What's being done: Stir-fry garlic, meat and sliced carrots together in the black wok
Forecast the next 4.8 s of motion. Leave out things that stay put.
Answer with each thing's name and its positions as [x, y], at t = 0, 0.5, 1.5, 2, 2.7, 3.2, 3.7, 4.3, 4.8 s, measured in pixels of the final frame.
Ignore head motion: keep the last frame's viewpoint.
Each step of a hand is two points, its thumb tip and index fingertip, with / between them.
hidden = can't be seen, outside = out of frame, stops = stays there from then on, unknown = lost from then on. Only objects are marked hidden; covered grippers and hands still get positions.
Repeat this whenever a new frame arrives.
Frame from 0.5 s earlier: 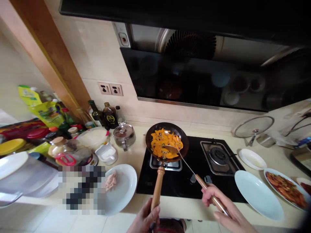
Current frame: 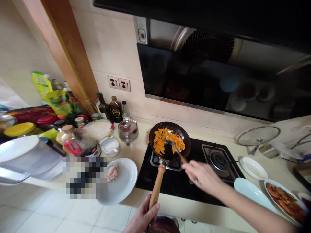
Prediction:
metal spatula with wooden handle: [179, 153] [186, 138] [182, 143] [185, 139] [184, 140] [192, 156] [197, 134] [196, 133] [193, 143]
left hand: [159, 203]/[158, 202] [159, 203]/[158, 198] [160, 209]/[158, 199] [159, 207]/[158, 197] [160, 206]/[156, 198] [158, 208]/[155, 197] [160, 205]/[157, 199] [159, 206]/[155, 196] [159, 205]/[155, 195]
right hand: [191, 175]/[185, 173] [192, 136]/[189, 136] [188, 150]/[184, 150] [191, 135]/[189, 136] [189, 146]/[185, 145] [209, 169]/[202, 172] [200, 130]/[199, 131] [201, 130]/[199, 130] [204, 147]/[199, 147]

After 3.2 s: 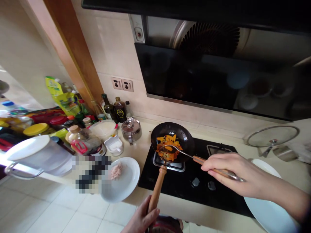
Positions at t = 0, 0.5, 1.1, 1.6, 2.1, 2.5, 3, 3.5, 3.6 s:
metal spatula with wooden handle: [192, 157] [199, 134] [198, 133] [194, 143] [186, 135] [190, 140] [190, 135] [189, 164] [188, 158]
sliced carrots with meat and garlic: [169, 147] [169, 140] [167, 142] [167, 144] [166, 140] [167, 139] [166, 139] [169, 146] [169, 146]
right hand: [210, 173]/[202, 175] [203, 130]/[201, 131] [203, 129]/[202, 130] [206, 148]/[201, 148] [192, 130]/[190, 131] [196, 134]/[193, 135] [199, 132]/[196, 134] [206, 175]/[199, 178] [203, 168]/[197, 170]

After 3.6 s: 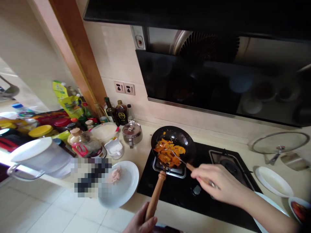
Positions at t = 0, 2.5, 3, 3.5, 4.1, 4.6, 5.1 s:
metal spatula with wooden handle: [188, 165] [194, 165] [201, 164] [201, 173] [195, 173] [191, 171] [190, 169]
right hand: [204, 177]/[197, 179] [205, 166]/[203, 165] [211, 167]/[209, 167] [217, 201]/[212, 196] [200, 202]/[199, 196] [197, 197]/[195, 198] [196, 196]/[193, 193]

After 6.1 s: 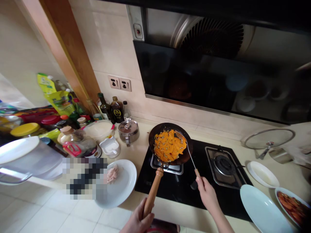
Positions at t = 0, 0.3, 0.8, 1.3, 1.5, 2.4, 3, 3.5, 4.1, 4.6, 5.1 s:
metal spatula with wooden handle: [191, 159] [187, 154] [187, 152] [186, 151] [186, 150] [194, 150] [191, 161] [190, 167] [191, 171] [199, 170] [198, 174]
left hand: [156, 212]/[153, 201] [156, 212]/[154, 201] [155, 212]/[154, 200] [155, 212]/[154, 201] [155, 212]/[154, 200] [156, 213]/[154, 202] [156, 213]/[154, 202] [155, 211]/[153, 201] [154, 210]/[152, 201] [156, 207]/[151, 201] [157, 206]/[151, 197]
right hand: [197, 177]/[195, 182] [195, 168]/[196, 175] [195, 165]/[196, 173] [193, 163]/[194, 168] [193, 163]/[194, 168] [199, 174]/[198, 177] [196, 182]/[195, 188] [192, 191]/[189, 195] [192, 193]/[190, 189] [225, 208]/[222, 211] [227, 194]/[229, 197]

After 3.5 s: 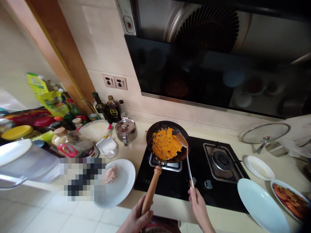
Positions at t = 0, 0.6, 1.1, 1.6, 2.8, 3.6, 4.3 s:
metal spatula with wooden handle: [189, 164] [189, 168] [197, 167] [196, 171] [175, 148] [194, 137] [185, 135]
left hand: [154, 209]/[152, 200] [153, 208]/[152, 199] [154, 205]/[150, 200] [155, 204]/[149, 195] [156, 211]/[155, 201] [158, 217]/[158, 201] [159, 216]/[158, 200]
right hand: [191, 187]/[188, 192] [191, 189]/[188, 186] [222, 203]/[219, 206] [224, 189]/[226, 192] [180, 157]/[175, 156] [195, 125]/[196, 127] [195, 132]/[191, 133]

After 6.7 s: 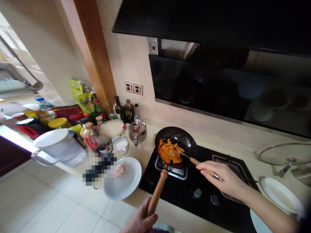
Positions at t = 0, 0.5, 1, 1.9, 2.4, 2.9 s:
metal spatula with wooden handle: [190, 159] [188, 153] [193, 145] [192, 168] [200, 143] [203, 140]
sliced carrots with meat and garlic: [170, 151] [170, 150] [170, 147] [173, 151] [173, 145] [171, 146]
right hand: [204, 171]/[198, 169] [198, 163]/[194, 163] [201, 144]/[199, 144] [208, 182]/[204, 184] [206, 136]/[206, 137] [210, 136]/[210, 137]

